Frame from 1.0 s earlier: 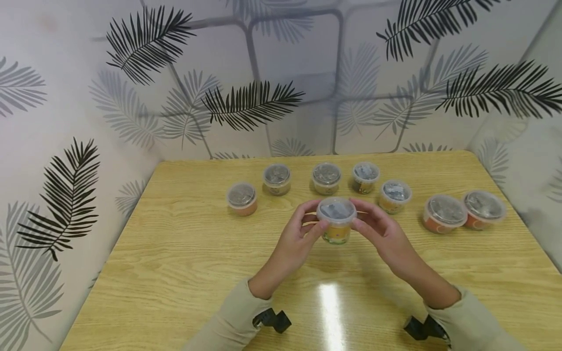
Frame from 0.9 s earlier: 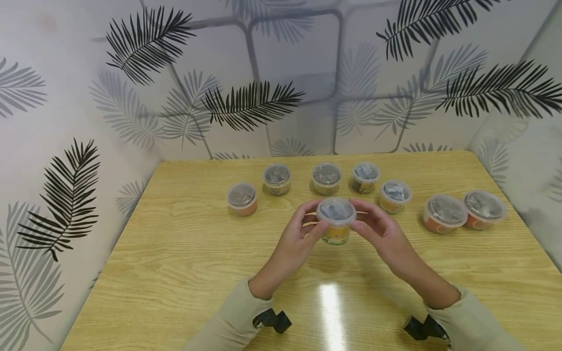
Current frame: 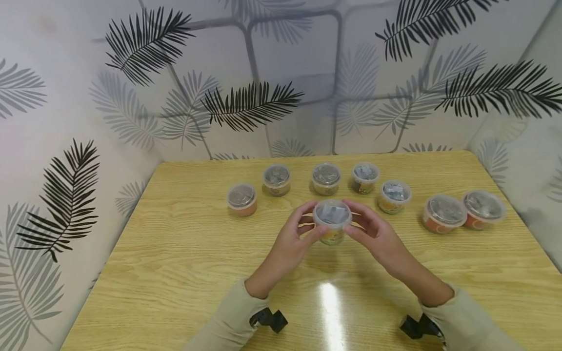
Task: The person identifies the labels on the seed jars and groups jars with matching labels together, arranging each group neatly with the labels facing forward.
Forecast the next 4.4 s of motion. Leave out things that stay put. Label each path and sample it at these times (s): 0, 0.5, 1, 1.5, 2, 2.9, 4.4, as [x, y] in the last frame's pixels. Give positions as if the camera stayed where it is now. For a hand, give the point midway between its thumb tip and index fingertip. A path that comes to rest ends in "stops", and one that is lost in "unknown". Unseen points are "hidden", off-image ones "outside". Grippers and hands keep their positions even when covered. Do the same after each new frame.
small seed jar with yellow label: [332, 220] [316, 216] [297, 219] [287, 223] stops
small seed jar with yellow label: [394, 196] [394, 196] [394, 196] [394, 196] [394, 196] [394, 196] [383, 203]
left hand: [320, 211] [307, 209] [292, 211] [283, 214] [281, 215] [330, 201] [373, 200]
right hand: [341, 212] [325, 210] [305, 211] [295, 215] [293, 218] [371, 180] [377, 193]

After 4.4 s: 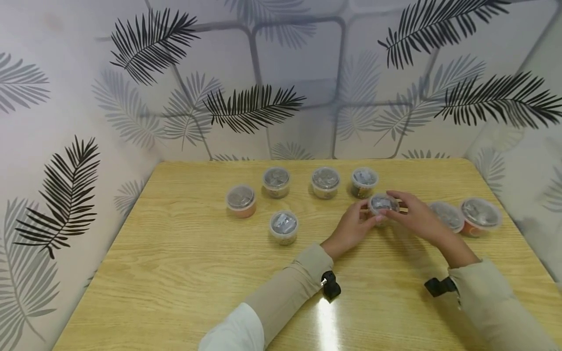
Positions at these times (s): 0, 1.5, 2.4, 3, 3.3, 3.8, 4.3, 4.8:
small seed jar with yellow label: [382, 208] [359, 211] [328, 225] [319, 228] [317, 228] stops
left hand: [372, 204] [347, 203] [319, 217] [314, 219] [313, 224] [311, 236] [337, 233] [363, 200]
right hand: [377, 198] [363, 203] [332, 217] [322, 219] [321, 218] [321, 218] [348, 198] [373, 170]

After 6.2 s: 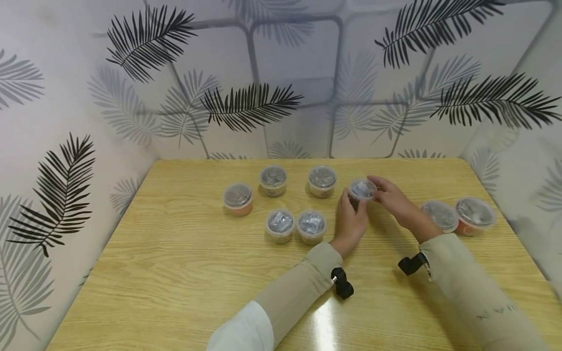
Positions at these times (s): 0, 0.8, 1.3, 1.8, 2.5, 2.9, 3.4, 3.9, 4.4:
small seed jar with yellow label: [361, 193] [371, 200] [373, 205] [372, 202] [373, 205] [373, 204] [369, 207] [357, 217] [347, 225]
left hand: [351, 191] [362, 195] [361, 195] [356, 194] [361, 195] [356, 195] [359, 198] [348, 209] [340, 216]
right hand: [365, 182] [374, 189] [378, 189] [380, 192] [378, 196] [381, 195] [375, 199] [362, 211] [351, 217]

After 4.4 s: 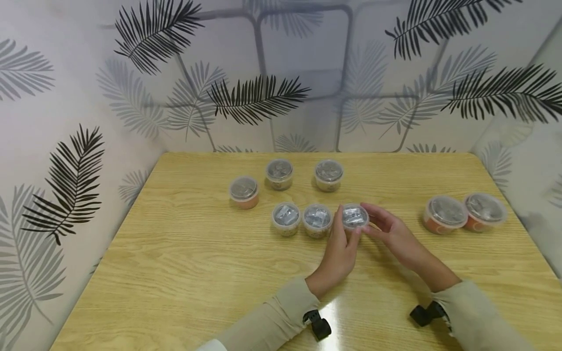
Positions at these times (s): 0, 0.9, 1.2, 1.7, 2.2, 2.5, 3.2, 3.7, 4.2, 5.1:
wide seed jar with orange label: [244, 192] [244, 192] [244, 192] [244, 192] [244, 192] [244, 192] [244, 192] [244, 192] [249, 183] [275, 186]
left hand: [346, 210] [344, 218] [344, 225] [335, 242] [267, 201] [235, 190] [235, 184] [237, 184] [242, 180] [267, 180]
right hand: [357, 212] [354, 212] [354, 212] [358, 201] [322, 182] [291, 183] [256, 193] [251, 192] [257, 181] [281, 178]

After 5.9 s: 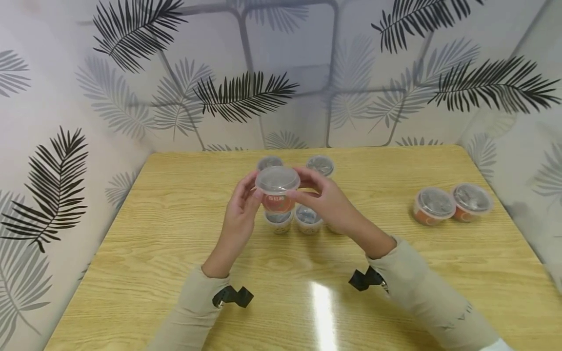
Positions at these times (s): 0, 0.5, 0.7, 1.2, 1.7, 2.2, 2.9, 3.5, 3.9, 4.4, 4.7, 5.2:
wide seed jar with orange label: [278, 188] [290, 193] [299, 197] [336, 198] [366, 201] [389, 208] [402, 212] [402, 215] [404, 212] [404, 212] [401, 212] [397, 219]
left hand: [263, 181] [278, 185] [287, 188] [320, 191] [348, 195] [371, 200] [385, 204] [384, 207] [387, 204] [387, 207] [386, 208] [346, 183]
right hand: [291, 179] [298, 185] [305, 188] [340, 192] [370, 196] [390, 204] [403, 207] [399, 211] [402, 210] [407, 211] [403, 205] [377, 183]

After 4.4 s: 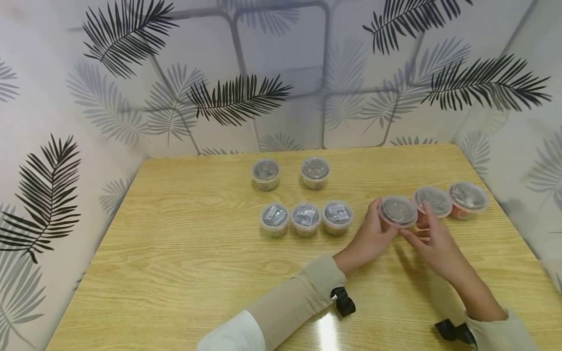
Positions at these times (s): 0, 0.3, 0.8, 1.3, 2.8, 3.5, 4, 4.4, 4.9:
wide seed jar with orange label: [398, 214] [394, 214] [388, 224] stops
seed jar with cream label: [314, 173] [314, 173] [314, 173] [314, 173] [319, 168] [316, 171] [308, 180] [311, 184] [310, 188]
left hand: [383, 207] [381, 208] [342, 184] [306, 170] [313, 166] [304, 168] [294, 172] [295, 175] [296, 179]
right hand: [403, 211] [398, 205] [372, 184] [339, 166] [324, 163] [325, 164] [322, 172] [323, 173] [320, 177]

